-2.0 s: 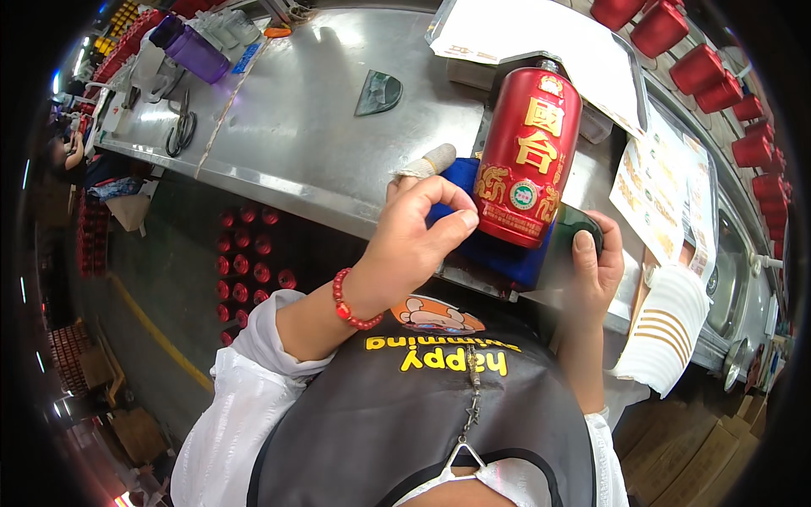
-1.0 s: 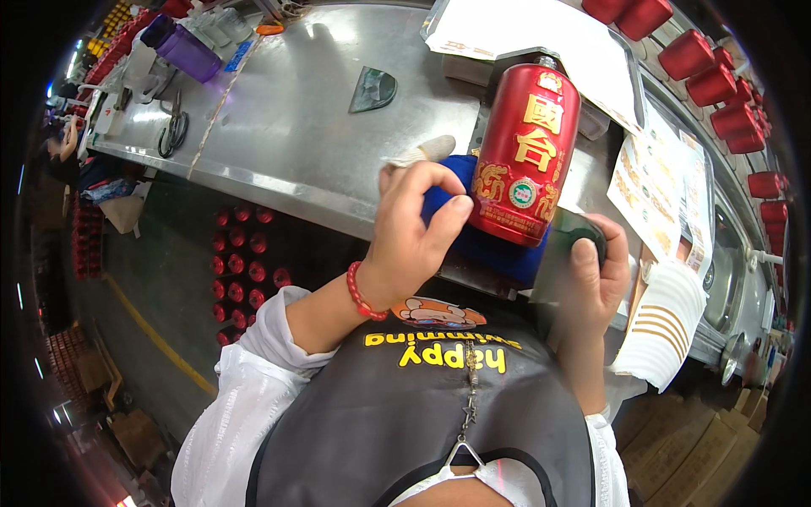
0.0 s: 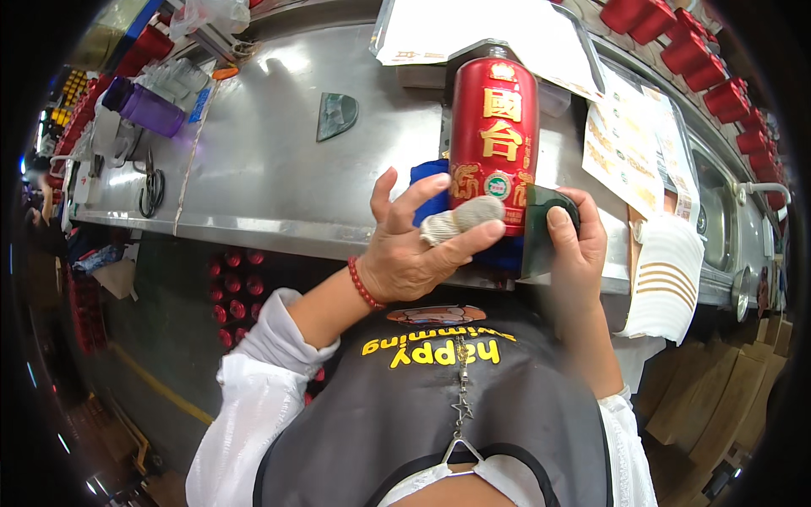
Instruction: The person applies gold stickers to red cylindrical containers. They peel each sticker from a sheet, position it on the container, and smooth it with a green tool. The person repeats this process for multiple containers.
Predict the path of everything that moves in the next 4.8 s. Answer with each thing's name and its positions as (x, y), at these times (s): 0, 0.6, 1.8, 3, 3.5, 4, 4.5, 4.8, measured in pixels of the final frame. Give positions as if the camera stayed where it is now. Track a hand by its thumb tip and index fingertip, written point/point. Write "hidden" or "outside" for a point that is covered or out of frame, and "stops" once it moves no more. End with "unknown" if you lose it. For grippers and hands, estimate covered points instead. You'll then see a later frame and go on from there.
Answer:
dark green scraper: (545, 228) (609, 220) (652, 301) hidden hidden hidden hidden hidden
thin gold strip sticker: (668, 293) (668, 293) (657, 296) (643, 293) (654, 288) (622, 269) (560, 246) (551, 240)
left hand: (467, 250)/(498, 226) (461, 232)/(505, 231) (574, 303)/(593, 291) (619, 296)/(618, 267) (629, 293)/(628, 284) (491, 242)/(471, 183) (480, 233)/(422, 134) (483, 232)/(453, 143)
right hand: (549, 208)/(547, 196) (609, 229)/(604, 202) (637, 305)/(637, 291) (643, 298)/(644, 288) (642, 294)/(644, 289) (620, 276)/(627, 277) (570, 259)/(576, 253) (564, 258)/(569, 251)

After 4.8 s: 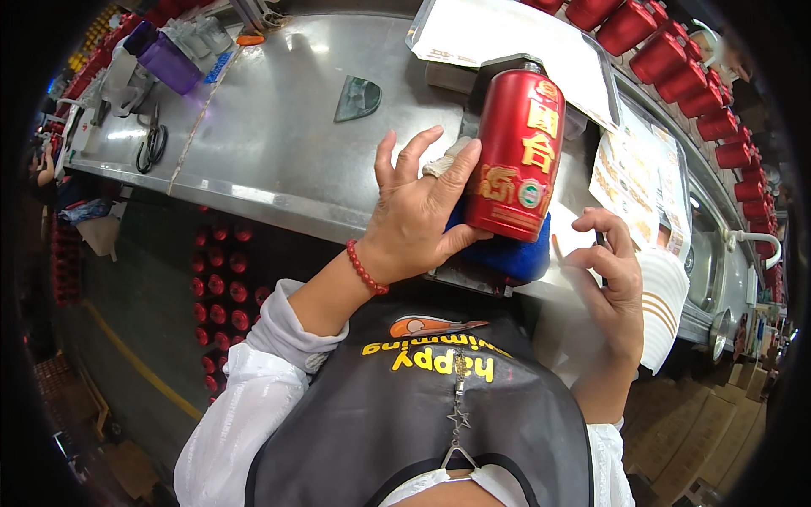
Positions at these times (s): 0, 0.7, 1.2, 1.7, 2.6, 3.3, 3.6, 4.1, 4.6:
red cylindrical bottle: (517, 152) (516, 150) (515, 149) (516, 147) (515, 148) (513, 149) (508, 144) (501, 142) (500, 141)
thin gold strip sticker: (558, 248) (558, 243) (510, 253) (505, 229) (503, 227) (520, 232) (525, 237) stops
left hand: (486, 235)/(473, 143) (470, 236)/(468, 177) (500, 242)/(486, 236) (485, 217)/(466, 214) (470, 206)/(448, 184) (468, 253)/(487, 256) (464, 249)/(485, 262) (461, 248)/(477, 261) (472, 241)/(486, 255)
right hand: (562, 271)/(569, 264) (559, 266)/(565, 258) (524, 267)/(531, 255) (527, 240)/(541, 242) (527, 234)/(542, 237) (542, 236)/(546, 247) (550, 250)/(560, 258) stops

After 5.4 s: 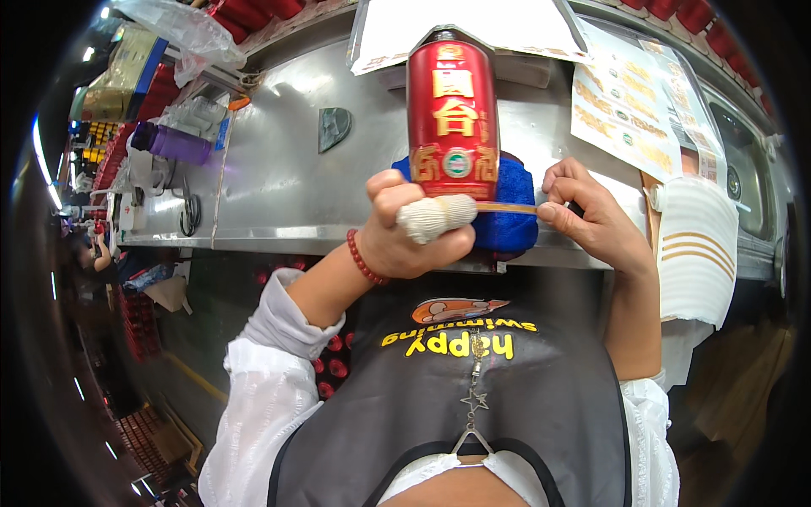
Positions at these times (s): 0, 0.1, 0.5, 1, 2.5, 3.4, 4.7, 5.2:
dark green scraper: (574, 209) (574, 209) (568, 204) (562, 204) (543, 198) (525, 213) (523, 215) hidden
thin gold strip sticker: (503, 207) (500, 206) (497, 205) (492, 205) (498, 203) (477, 206) (488, 206) (475, 206)
left hand: (446, 229)/(461, 237) (444, 230)/(459, 238) (442, 230)/(458, 238) (438, 230)/(451, 239) (456, 224)/(470, 236) (455, 196)/(418, 126) (478, 202)/(420, 99) (441, 193)/(411, 123)
right hand: (540, 214)/(562, 217) (539, 214)/(561, 217) (533, 210)/(553, 212) (526, 210)/(548, 212) (507, 204)/(529, 203) (496, 217)/(513, 204) stops

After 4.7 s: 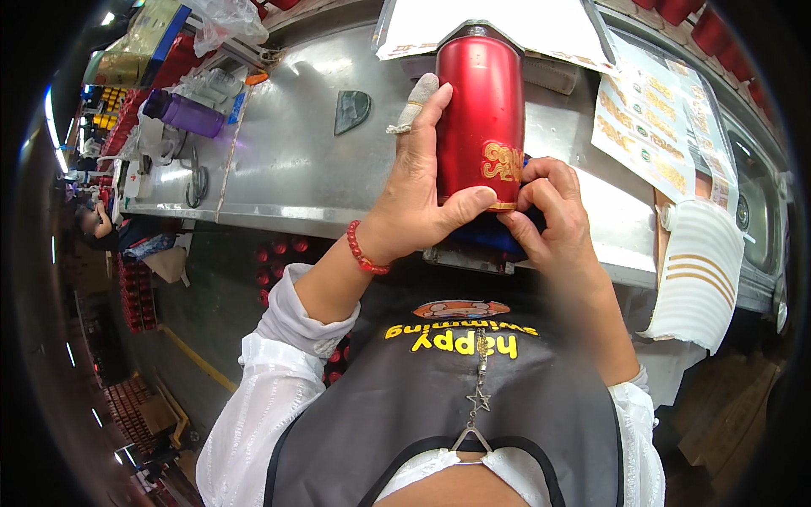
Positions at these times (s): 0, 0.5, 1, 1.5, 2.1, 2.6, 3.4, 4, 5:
red cylindrical bottle: (480, 120) (482, 122) (484, 121) (485, 120) (480, 121) (478, 119) (481, 111) (462, 136) (442, 163)
dark green scraper: (535, 218) hidden hidden hidden (538, 219) (530, 202) (511, 208) hidden hidden
thin gold strip sticker: (502, 205) (489, 204) (489, 202) (491, 201) (509, 207) (474, 202) (472, 201) (459, 226) (451, 260)
square gold character sticker: hidden hidden hidden hidden hidden hidden hidden (701, 104) (677, 79)
left hand: (493, 200)/(444, 91) (456, 187)/(432, 114) (458, 190)/(432, 113) (453, 192)/(434, 123) (461, 226)/(491, 220) (474, 213)/(470, 150) (472, 196)/(480, 134) (447, 216)/(406, 152) (434, 247)/(389, 175)
right hand: (506, 215)/(527, 206) (510, 217)/(530, 210) (511, 216)/(533, 210) (514, 215)/(532, 208) (511, 218)/(526, 208) (529, 182)/(533, 165) (510, 195)/(517, 174) (718, 128)/(707, 107) (684, 66)/(688, 66)

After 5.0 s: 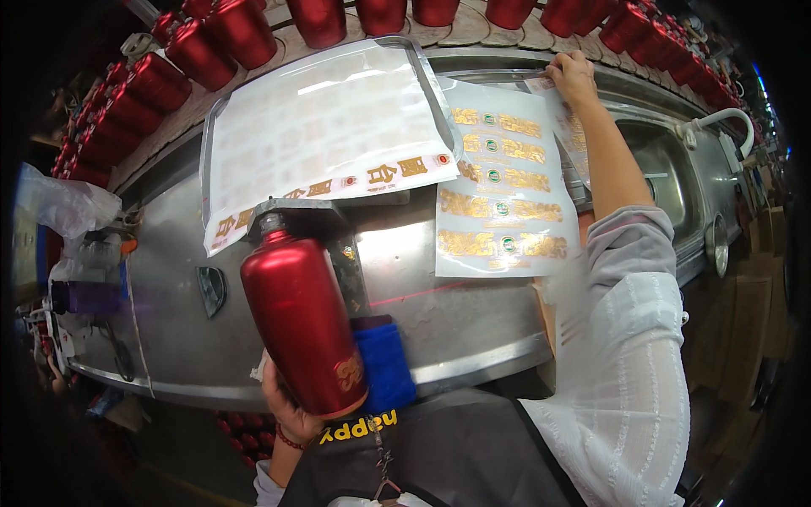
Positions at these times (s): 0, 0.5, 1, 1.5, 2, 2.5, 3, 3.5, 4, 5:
red cylindrical bottle: (304, 323) (306, 318) (308, 317) (319, 311) (318, 316) (314, 316) (312, 316) (312, 319) (310, 320) (315, 308)
thin gold strip sticker: (345, 409) (344, 405) (344, 406) (348, 389) (348, 385) (344, 391) (341, 395) (341, 397) (339, 398) (345, 383)
square gold character sticker: (541, 86) (537, 82) (539, 82) (463, 150) (296, 343) (302, 332) (304, 317) (305, 314) (303, 314) (309, 296)
left hand: (327, 402)/(264, 356) (329, 394)/(270, 353) (329, 399)/(269, 348) (351, 380)/(274, 327) (354, 383)/(278, 324) (292, 322)/(266, 252) (292, 309)/(268, 243) (285, 308)/(267, 243) (298, 321)/(267, 247) (293, 311)/(265, 239)
right hand: (547, 67)/(553, 64) (550, 75)/(548, 66) (545, 79)/(547, 79) (498, 128)/(504, 119) (284, 289)/(279, 282) (335, 301)/(304, 285) (346, 324)/(306, 290) (346, 329)/(313, 289) (340, 345)/(321, 292) (353, 319)/(318, 285)

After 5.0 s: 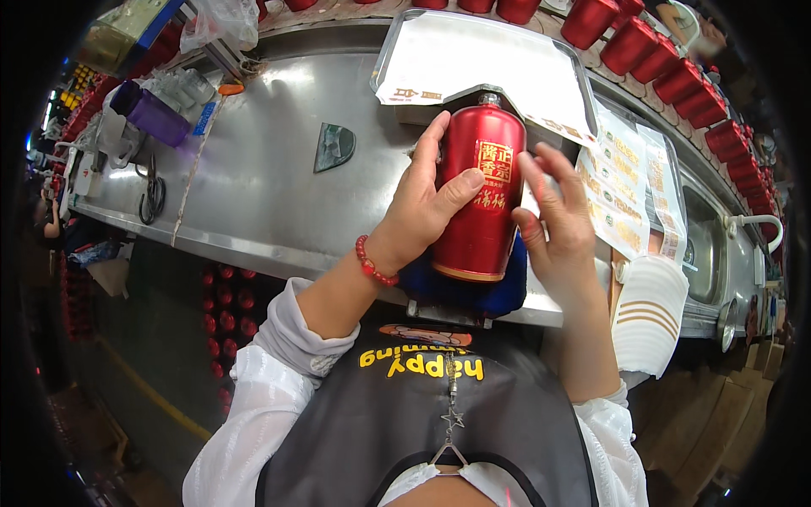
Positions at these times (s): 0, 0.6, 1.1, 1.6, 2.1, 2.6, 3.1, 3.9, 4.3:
red cylindrical bottle: (479, 190) (479, 190) (479, 190) (479, 192) (482, 191) (479, 191) (479, 189) (257, 335) (239, 326)
dark green scraper: hidden (510, 261) (509, 258) (513, 262) (500, 94) (530, 147) (476, 282) hidden hidden
thin gold strip sticker: (468, 274) (458, 273) (457, 270) (459, 274) (472, 276) (468, 277) (447, 271) hidden hidden
left hand: (477, 175)/(450, 119) (483, 183)/(447, 119) (484, 182)/(448, 123) (484, 186)/(451, 126) (451, 234)/(417, 152) (468, 206)/(475, 136) (429, 127)/(448, 119) (161, 371)/(172, 343) (219, 321)/(215, 324)
right hand: (519, 208)/(521, 161) (523, 239)/(518, 211) (523, 235)/(517, 214) (517, 239)/(522, 221) (505, 128)/(502, 111) (522, 152)/(527, 136) (490, 243)/(493, 228) unknown

